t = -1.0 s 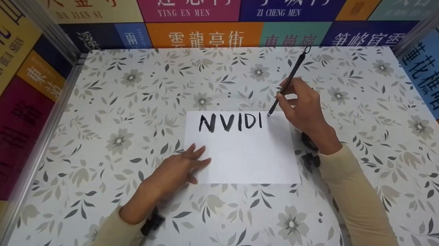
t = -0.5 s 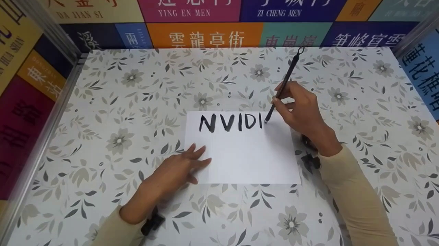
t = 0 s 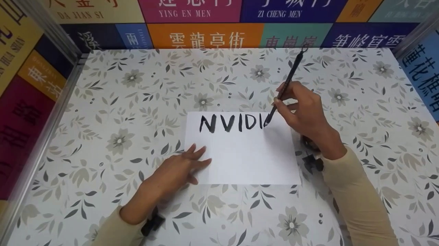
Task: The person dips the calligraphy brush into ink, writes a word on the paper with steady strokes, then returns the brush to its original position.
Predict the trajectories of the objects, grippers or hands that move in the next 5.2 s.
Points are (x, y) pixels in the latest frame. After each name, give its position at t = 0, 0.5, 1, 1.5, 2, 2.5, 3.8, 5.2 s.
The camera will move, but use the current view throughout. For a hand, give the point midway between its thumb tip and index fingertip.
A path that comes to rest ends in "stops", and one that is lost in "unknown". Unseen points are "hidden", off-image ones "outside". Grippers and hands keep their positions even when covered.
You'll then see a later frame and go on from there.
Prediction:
black calligraphy brush: (285, 88) (294, 82) (292, 83) (291, 84) (289, 86) (293, 84) stops
right hand: (281, 93) (290, 85) (288, 87) (287, 89) (288, 92) (289, 88) stops

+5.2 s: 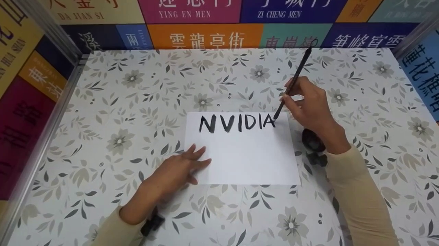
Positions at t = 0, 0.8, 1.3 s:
black calligraphy brush: (292, 84) (371, 76) (340, 126)
right hand: (289, 88) (370, 69) (344, 109)

